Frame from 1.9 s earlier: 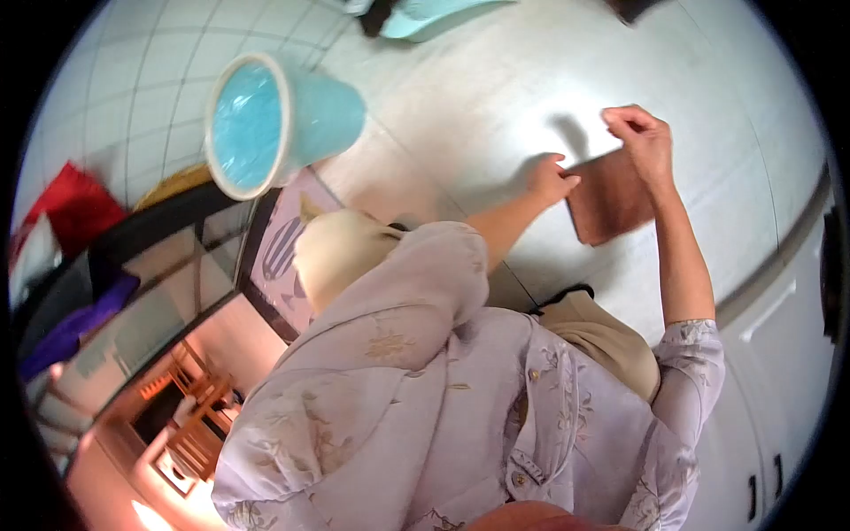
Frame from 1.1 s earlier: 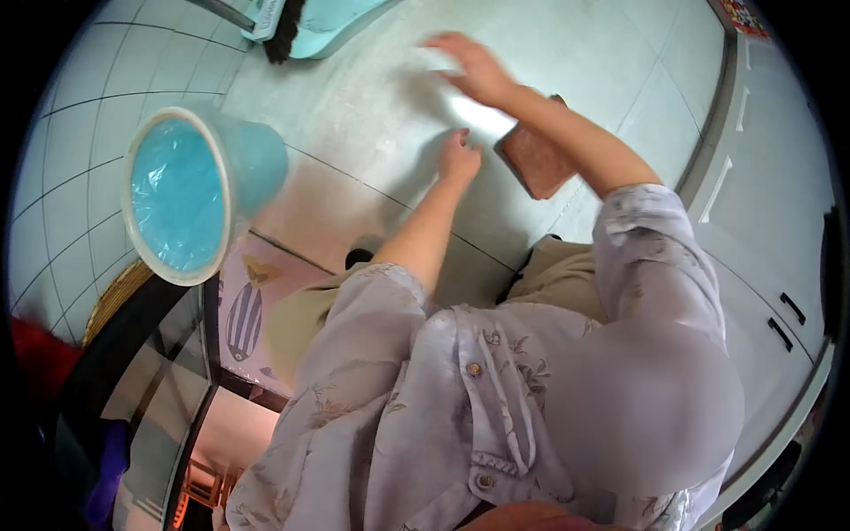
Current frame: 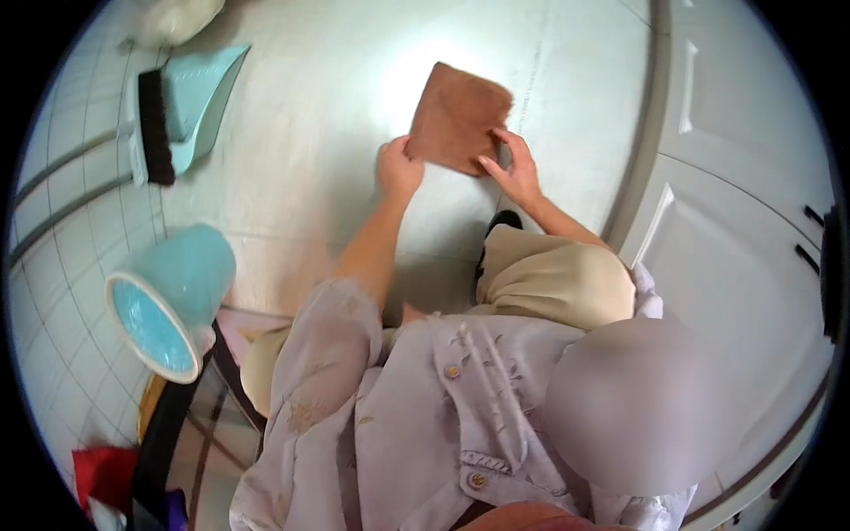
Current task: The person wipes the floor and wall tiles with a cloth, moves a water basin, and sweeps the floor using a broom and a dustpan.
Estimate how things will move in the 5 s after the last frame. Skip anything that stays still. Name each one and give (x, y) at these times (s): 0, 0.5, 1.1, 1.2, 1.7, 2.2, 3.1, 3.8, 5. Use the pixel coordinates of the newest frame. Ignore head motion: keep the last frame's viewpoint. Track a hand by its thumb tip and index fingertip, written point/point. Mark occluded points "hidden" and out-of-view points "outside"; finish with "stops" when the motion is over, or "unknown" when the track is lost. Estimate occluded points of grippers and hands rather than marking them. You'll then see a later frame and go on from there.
brown cloth: (460, 118) (498, 114) (600, 137) (609, 100) (577, 182) (616, 50) (616, 16) (532, 146) (534, 176)
left hand: (417, 152)/(409, 139) (444, 138)/(436, 134) (402, 141)/(398, 100) (413, 144)/(408, 96) (417, 132)/(410, 81) (431, 128)/(415, 74) (456, 106)/(433, 46) (457, 109)/(436, 46) (422, 143)/(416, 89)
right hand: (483, 161)/(495, 138) (527, 118)/(523, 107) (605, 153)/(620, 141) (618, 118)/(631, 104) (594, 182)/(612, 166) (631, 67)/(642, 57) (625, 18)/(634, 12) (568, 144)/(570, 132) (554, 176)/(565, 154)

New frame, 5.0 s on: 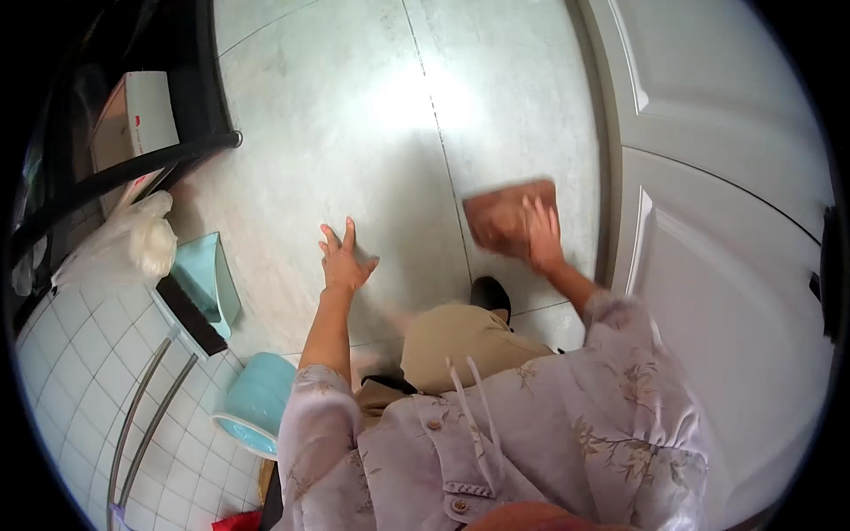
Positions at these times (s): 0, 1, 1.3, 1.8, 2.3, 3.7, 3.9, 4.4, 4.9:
brown cloth: (509, 215) (544, 265) (554, 160) (561, 275) (466, 125) (279, 77) (270, 121) (237, 198) (192, 184)
left hand: (375, 264)/(348, 219) (375, 265)/(348, 219) (374, 265)/(348, 219) (371, 267)/(347, 224) (373, 267)/(348, 224) (334, 251)/(287, 222) (333, 248)/(286, 220) (321, 281)/(272, 266) unknown
right hand: (514, 226)/(518, 198) (543, 277)/(558, 256) (558, 181)/(571, 151) (548, 291)/(570, 265) (482, 139)/(480, 104) (299, 86)/(287, 65) (289, 133)/(273, 112) (260, 199)/(245, 186) (168, 216)/(156, 204)

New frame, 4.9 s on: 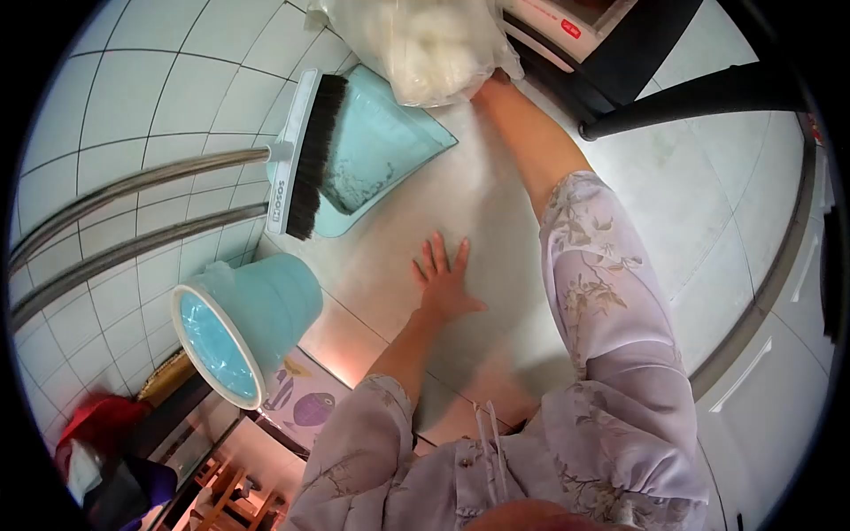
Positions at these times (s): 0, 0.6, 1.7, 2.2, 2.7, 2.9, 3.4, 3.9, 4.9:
brown cloth: (498, 76) (512, 86) (544, 210) (638, 174) (516, 184) (494, 230) (496, 227) (503, 276) (364, 300)
light blue waste bin with white rim: (244, 327) (244, 327) (244, 327) (244, 327) (244, 327) (244, 327) (244, 327) (238, 343) (486, 289)
right hand: (433, 50)/(437, 23) (514, 100)/(534, 86) (553, 234)/(556, 205) (631, 189)/(638, 174) (500, 217)/(507, 187) (483, 264)/(482, 233) (483, 262)/(489, 227) (492, 306)/(497, 277) (349, 321)/(361, 290)

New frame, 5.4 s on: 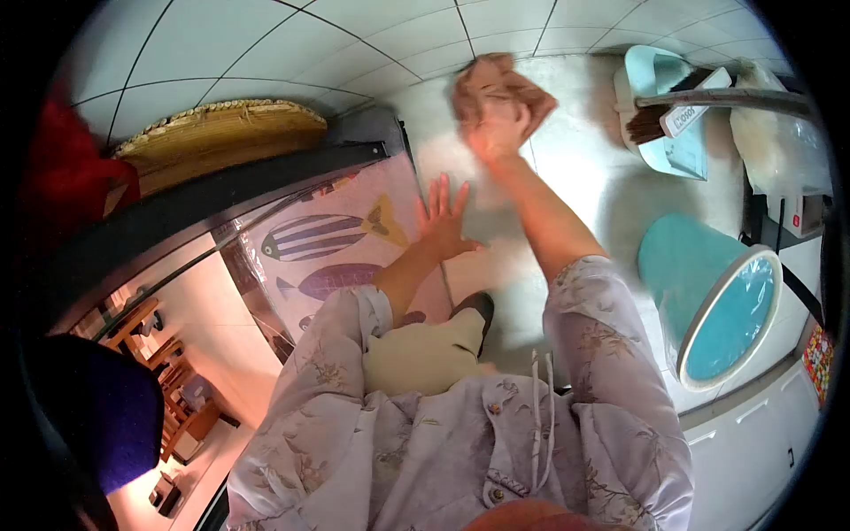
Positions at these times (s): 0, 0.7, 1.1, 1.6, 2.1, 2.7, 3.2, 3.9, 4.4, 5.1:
brown cloth: (502, 96) (560, 84) (424, 106) (483, 124) (477, 113) (417, 109) (599, 78) (617, 82) (610, 73) (612, 104)
left hand: (478, 250)/(464, 184) (476, 250)/(466, 185) (473, 248)/(465, 188) (423, 143)/(423, 121) (405, 144)/(402, 137) (413, 163)/(414, 142) (403, 160)/(400, 149) (411, 155)/(404, 147) (412, 151)/(407, 140) (405, 153)/(397, 145)
right hand: (464, 118)/(479, 106) (529, 97)/(542, 82) (415, 142)/(422, 113) (479, 154)/(486, 121) (471, 134)/(478, 110) (435, 135)/(425, 118) (584, 94)/(592, 72) (608, 93)/(624, 77) (595, 75)/(606, 62) (614, 109)/(620, 102)

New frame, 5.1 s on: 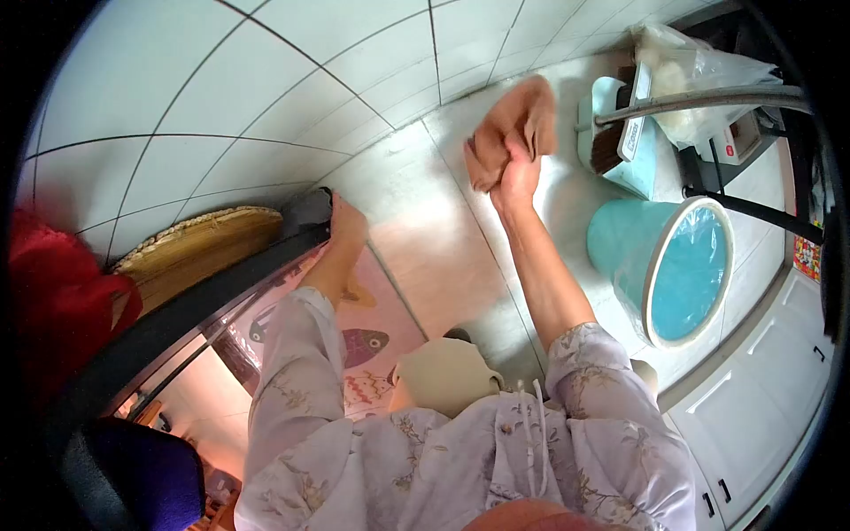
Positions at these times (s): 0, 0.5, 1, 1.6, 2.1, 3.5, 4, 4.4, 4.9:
brown cloth: (513, 129) (418, 78) (394, 74) (406, 1) outside (316, 104) (284, 109) (308, 92) (426, 54)
right hand: (514, 133)/(522, 123) (377, 86)/(388, 80) (357, 69)/(378, 51) (372, 10)/outside outside (280, 144)/(275, 128) (256, 145)/(251, 133) (278, 119)/(280, 106) (394, 60)/(411, 53)

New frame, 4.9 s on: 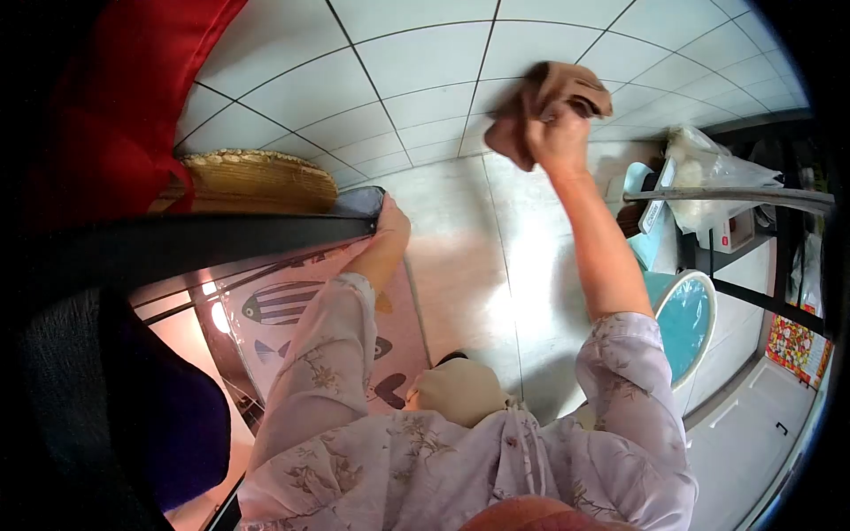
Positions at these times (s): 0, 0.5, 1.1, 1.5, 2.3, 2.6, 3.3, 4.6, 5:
brown cloth: (546, 108) (541, 106) (547, 101) (480, 142) (463, 128) (472, 118) (522, 218) (488, 159) (476, 133)
left hand: (396, 229)/(392, 218) (396, 228)/(392, 217) (397, 226)/(393, 215) (396, 227)/(392, 217) (393, 226)/(393, 215) (396, 227)/(393, 216) (450, 101)/(415, 96) (419, 150)/(415, 157) (429, 208)/(427, 211)
right hand: (522, 102)/(534, 102) (527, 91)/(537, 81) (537, 75)/(551, 65) (455, 150)/(465, 148) (450, 133)/(459, 131) (455, 115)/(472, 120) (517, 209)/(527, 201) (473, 154)/(485, 148) (461, 129)/(473, 130)

